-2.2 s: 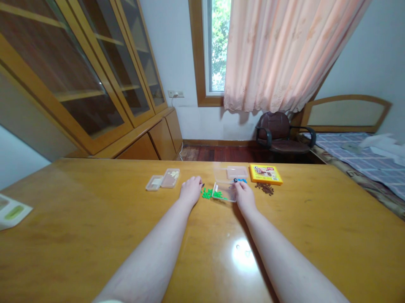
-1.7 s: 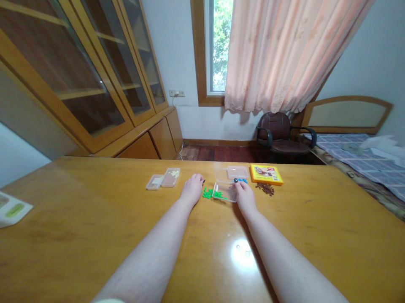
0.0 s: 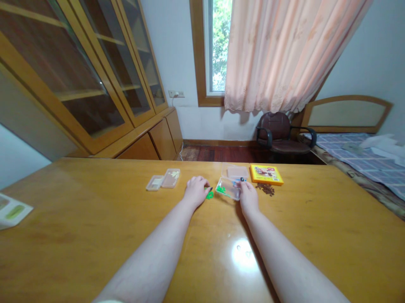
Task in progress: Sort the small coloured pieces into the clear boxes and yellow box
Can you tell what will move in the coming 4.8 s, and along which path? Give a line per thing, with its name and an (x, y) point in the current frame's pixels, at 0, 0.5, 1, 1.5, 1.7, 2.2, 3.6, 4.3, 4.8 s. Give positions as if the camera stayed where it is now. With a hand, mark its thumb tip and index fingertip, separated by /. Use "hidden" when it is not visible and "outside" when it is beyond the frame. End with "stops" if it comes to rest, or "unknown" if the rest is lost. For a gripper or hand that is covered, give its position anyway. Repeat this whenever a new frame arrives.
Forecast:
left hand: (209, 188)/(208, 187) (208, 183)/(208, 183) (211, 182)/(215, 178) (209, 188)/(202, 188) (207, 187)/(202, 188) (209, 187)/(205, 188) (214, 185)/(214, 185) (214, 190)/(215, 188) (212, 190)/(214, 191)

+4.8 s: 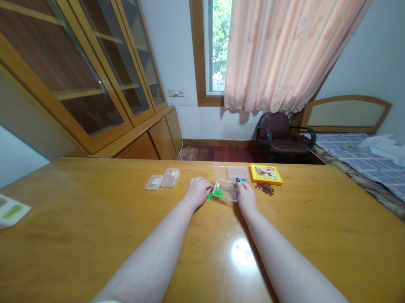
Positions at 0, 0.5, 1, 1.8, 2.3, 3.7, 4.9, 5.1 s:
left hand: (212, 189)/(214, 191) (215, 185)/(216, 178) (207, 186)/(206, 187) (206, 186)/(206, 186) (207, 187)/(207, 187) (210, 183)/(212, 183) (208, 186)/(207, 187) (206, 186)/(208, 186)

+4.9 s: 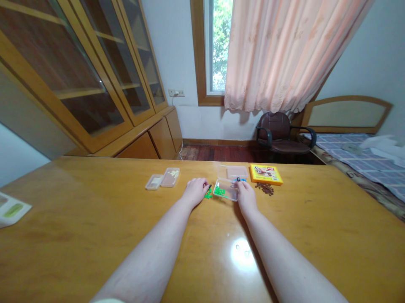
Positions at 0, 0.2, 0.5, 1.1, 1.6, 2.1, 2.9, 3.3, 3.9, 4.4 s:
left hand: (208, 186)/(207, 187) (206, 185)/(208, 186) (208, 188)/(210, 188) (208, 186)/(207, 187) (207, 179)/(209, 180) (205, 184)/(205, 185) (215, 186)/(216, 187) (207, 189)/(204, 179) (213, 189)/(215, 181) (202, 181)/(200, 181)

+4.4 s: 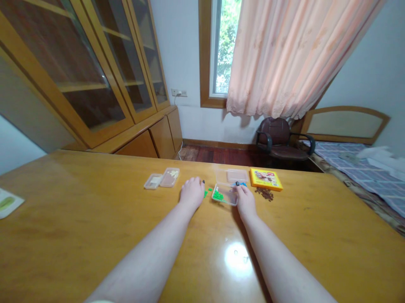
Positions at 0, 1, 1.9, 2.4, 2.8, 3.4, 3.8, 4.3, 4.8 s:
left hand: (201, 182)/(199, 182) (204, 180)/(205, 182) (211, 190)/(209, 191) (207, 184)/(208, 185) (204, 210)/(193, 211) (204, 197)/(200, 203) (204, 212)/(195, 222) (208, 200)/(207, 198) (210, 196)/(208, 199)

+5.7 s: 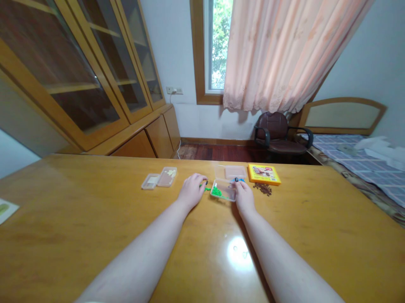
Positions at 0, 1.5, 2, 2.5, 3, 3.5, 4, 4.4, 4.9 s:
left hand: (206, 184)/(209, 181) (205, 191)/(205, 186) (205, 190)/(204, 187) (209, 185)/(209, 183) (207, 189)/(204, 186) (205, 189)/(203, 189) (214, 189)/(214, 187) (206, 189)/(206, 187) (206, 190)/(207, 189)

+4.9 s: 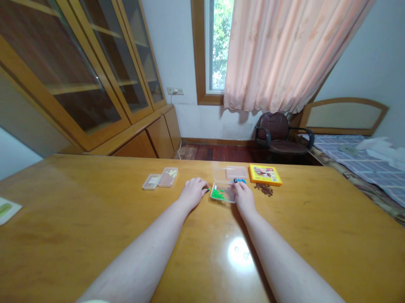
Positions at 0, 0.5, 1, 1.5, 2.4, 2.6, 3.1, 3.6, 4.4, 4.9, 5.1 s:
left hand: (207, 190)/(207, 189) (205, 186)/(205, 185) (203, 180)/(204, 177) (199, 185)/(200, 183) (197, 184)/(199, 184) (197, 183)/(198, 183) (200, 185)/(198, 186) (205, 181)/(205, 181) (204, 190)/(204, 189) (210, 184)/(210, 184) (209, 184)/(210, 181)

